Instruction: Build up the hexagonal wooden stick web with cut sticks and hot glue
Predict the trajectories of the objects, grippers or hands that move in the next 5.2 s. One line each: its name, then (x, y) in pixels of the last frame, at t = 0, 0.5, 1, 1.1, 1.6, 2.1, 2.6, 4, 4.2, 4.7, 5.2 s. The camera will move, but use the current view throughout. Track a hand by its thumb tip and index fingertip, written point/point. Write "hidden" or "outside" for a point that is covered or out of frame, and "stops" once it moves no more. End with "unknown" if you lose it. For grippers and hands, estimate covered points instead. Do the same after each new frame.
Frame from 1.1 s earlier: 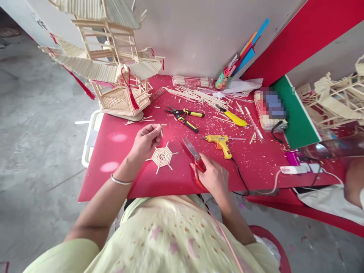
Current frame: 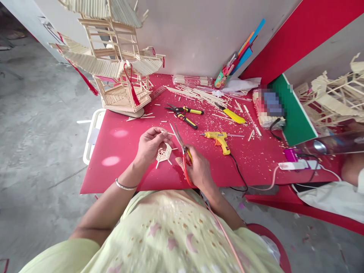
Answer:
red and yellow handled scissors: (185, 151) (195, 154) (191, 143) (188, 144) (190, 148) (183, 158) (181, 158) (179, 155) (175, 148) (199, 158) (201, 159)
short wooden stick: (168, 134) (164, 135) (175, 151) (174, 154) (172, 149) (170, 149) (170, 149) (168, 146) (164, 140) (162, 133) (164, 136)
left hand: (168, 133)/(164, 133) (163, 133)/(158, 134) (174, 150)/(168, 149) (176, 153)/(170, 153) (176, 151)/(175, 152) (172, 147)/(172, 145) (171, 146)/(169, 147) (172, 143)/(169, 146) (167, 135)/(164, 138) (162, 136)/(161, 136) (164, 139)/(163, 139)
right hand: (179, 157)/(183, 147) (188, 161)/(199, 150) (181, 149)/(184, 141) (178, 150)/(182, 141) (180, 157)/(185, 144) (175, 166)/(181, 151) (175, 166)/(180, 152) (172, 158)/(176, 149) (170, 149)/(173, 143) (199, 164)/(202, 153) (223, 149)/(226, 144)

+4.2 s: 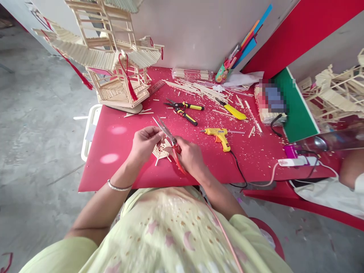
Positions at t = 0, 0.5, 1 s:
red and yellow handled scissors: (174, 145) (199, 154) (201, 155)
short wooden stick: (163, 136) (161, 130) (163, 133)
right hand: (169, 146)/(172, 139) (199, 161)/(202, 149) (223, 146)/(226, 140)

